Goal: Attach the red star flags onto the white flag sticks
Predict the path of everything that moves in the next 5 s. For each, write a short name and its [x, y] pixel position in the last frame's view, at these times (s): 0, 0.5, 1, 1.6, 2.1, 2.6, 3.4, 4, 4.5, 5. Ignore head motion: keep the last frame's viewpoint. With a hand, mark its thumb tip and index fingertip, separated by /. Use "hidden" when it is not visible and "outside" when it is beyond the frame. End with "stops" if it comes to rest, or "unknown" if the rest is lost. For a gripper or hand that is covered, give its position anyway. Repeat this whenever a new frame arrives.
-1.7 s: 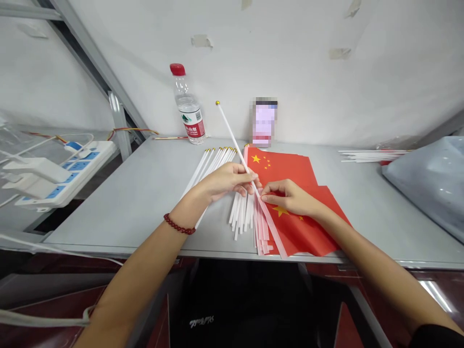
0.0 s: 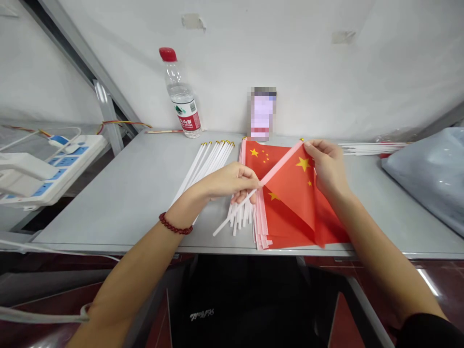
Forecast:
white flag stick with gold tip: [260, 187] [240, 179] [240, 180] hidden hidden hidden hidden hidden hidden hidden
red flag with yellow stars: [295, 189] [279, 164] stops
white flag stick with gold tip: hidden hidden hidden hidden hidden [211, 166] [229, 150] [238, 156] stops
red flag with yellow stars: [294, 224] [294, 224] [302, 220] [301, 227] [298, 228] [297, 227] [296, 231] [298, 233] stops
left hand: [264, 187]/[257, 198] [241, 171]/[234, 179] [240, 166]/[232, 175] [221, 174]/[214, 174] [218, 173]/[213, 174] [219, 159]/[215, 164] [237, 144]/[233, 148] [248, 151]/[244, 154] [248, 153]/[245, 155] [251, 154]/[246, 156]
right hand: [304, 142]/[303, 150] [269, 189]/[270, 186] [264, 222]/[272, 209] [261, 217]/[265, 200] [262, 215]/[263, 197] [263, 207]/[258, 195] [259, 208]/[258, 211] [259, 213]/[263, 217] stops

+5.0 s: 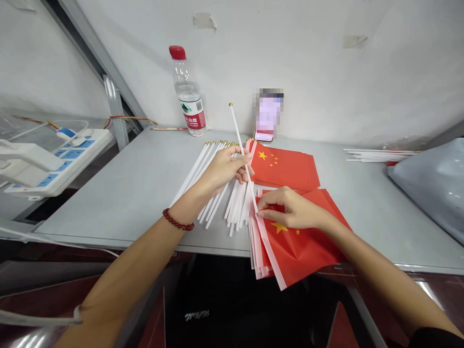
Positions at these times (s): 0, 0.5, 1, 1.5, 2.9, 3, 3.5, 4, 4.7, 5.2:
white flag stick with gold tip: [244, 159] [243, 157] [247, 149] [241, 177] [252, 183] [244, 179] [240, 177] hidden hidden hidden
red flag with yellow stars: [304, 242] [304, 240] [307, 229] [306, 236] [296, 179] [281, 166] [284, 167] stops
white flag stick with gold tip: hidden hidden hidden hidden hidden hidden hidden hidden [230, 162] [235, 139]
left hand: [255, 155]/[250, 157] [251, 157]/[250, 156] [259, 173]/[260, 170] [217, 131]/[213, 114] [261, 180]/[256, 185] [252, 170]/[248, 177] [242, 165]/[231, 174] [232, 174]/[225, 177] [230, 158]/[229, 165] [238, 145]/[234, 144]
right hand: [260, 214]/[266, 222] [258, 212]/[270, 219] [262, 193]/[267, 203] [261, 210]/[273, 218] [315, 146]/[317, 143] [305, 179]/[300, 180] unknown

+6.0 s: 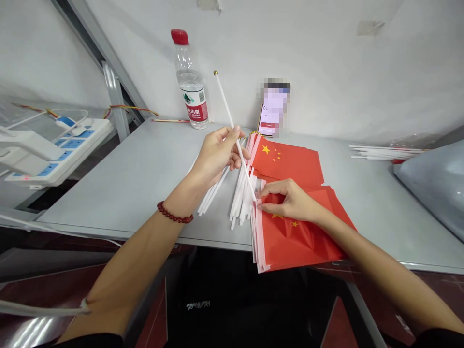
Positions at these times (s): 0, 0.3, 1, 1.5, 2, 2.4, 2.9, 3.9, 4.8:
white flag stick with gold tip: [236, 138] [239, 142] [241, 147] [242, 148] [244, 153] [244, 153] [241, 149] [253, 191] [262, 198]
red flag with yellow stars: [304, 227] [304, 227] [305, 228] [305, 229] [305, 230] [305, 230] [305, 234] [306, 239] [297, 195]
left hand: [242, 123]/[243, 138] [246, 128]/[246, 142] [248, 130]/[247, 144] [249, 133]/[248, 146] [252, 137]/[250, 150] [253, 139]/[250, 150] [250, 136]/[246, 147] [241, 137]/[231, 115] [275, 194]/[279, 190]
right hand: [260, 206]/[259, 207] [260, 210]/[260, 212] [261, 211]/[260, 214] [260, 212]/[261, 215] [261, 213]/[261, 217] [261, 212]/[259, 217] [260, 207]/[260, 215] [262, 206]/[268, 215] [303, 146]/[300, 157]

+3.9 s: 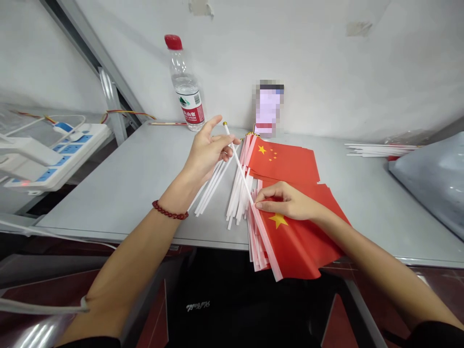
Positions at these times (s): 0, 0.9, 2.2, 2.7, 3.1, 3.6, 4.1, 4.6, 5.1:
white flag stick with gold tip: [249, 191] [257, 198] hidden hidden hidden hidden hidden hidden hidden
red flag with yellow stars: [301, 237] [292, 194] [285, 160] stops
white flag stick with gold tip: hidden hidden hidden [224, 156] [230, 148] [232, 142] [230, 137] [244, 150] [245, 153]
red flag with yellow stars: hidden [301, 244] [301, 244] [301, 224] [302, 225] [302, 225] [300, 224] [300, 232] [301, 233]
left hand: [235, 138]/[226, 118] [269, 193]/[274, 190] [226, 174]/[219, 175] [225, 151]/[220, 159] [231, 141]/[226, 149] [235, 140]/[233, 141] [236, 132]/[237, 140] [256, 148]/[250, 154] [258, 152]/[251, 158]
right hand: [257, 206]/[264, 215] [296, 146]/[293, 157] [263, 199]/[269, 186] [265, 207]/[271, 192] [265, 210]/[272, 192] [266, 209]/[267, 185] [262, 196]/[270, 197] [258, 213]/[258, 215] [259, 212]/[263, 216]

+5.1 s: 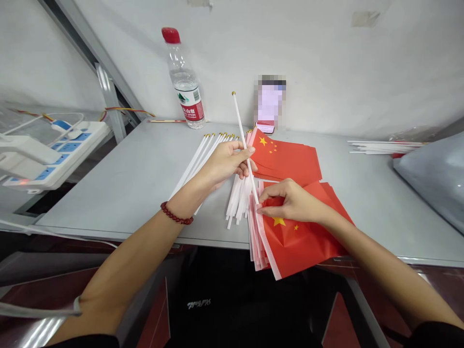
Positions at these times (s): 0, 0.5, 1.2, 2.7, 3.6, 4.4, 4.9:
white flag stick with gold tip: [246, 150] [244, 149] [243, 146] [260, 211] [269, 192] hidden hidden
red flag with yellow stars: [304, 233] [303, 232] [304, 231] [303, 226] [303, 193] [286, 156] [286, 156]
red flag with yellow stars: hidden hidden hidden hidden [299, 243] [299, 243] [304, 224]
left hand: [258, 149]/[251, 156] [257, 149]/[250, 156] [259, 146]/[250, 154] [259, 155]/[255, 137] [276, 197]/[258, 204] [236, 153]/[223, 163] [222, 168]/[216, 168]
right hand: [260, 211]/[263, 214] [258, 208]/[265, 212] [259, 204]/[263, 213] [261, 189]/[267, 199] [312, 136]/[308, 148] [268, 196]/[272, 187] [269, 188]/[270, 192]

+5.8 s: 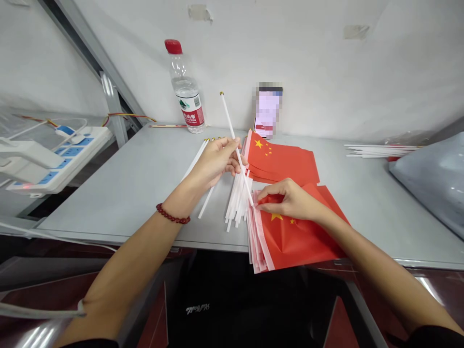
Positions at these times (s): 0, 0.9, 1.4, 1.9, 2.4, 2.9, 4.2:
white flag stick with gold tip: [237, 150] [239, 147] [239, 142] [235, 142] [249, 171] [266, 226] [240, 175]
red flag with yellow stars: [302, 226] [303, 228] [304, 228] [305, 223] [307, 227] [305, 219] [282, 161]
left hand: [241, 138]/[240, 149] [245, 140]/[242, 149] [247, 139]/[244, 148] [242, 136]/[243, 149] [246, 147]/[249, 141] [259, 162]/[263, 151] [246, 163]/[234, 171]
right hand: [261, 207]/[257, 211] [261, 208]/[255, 211] [259, 206]/[258, 213] [261, 196]/[265, 203] [261, 193]/[267, 201] [265, 182]/[269, 189] [269, 187]/[271, 183]

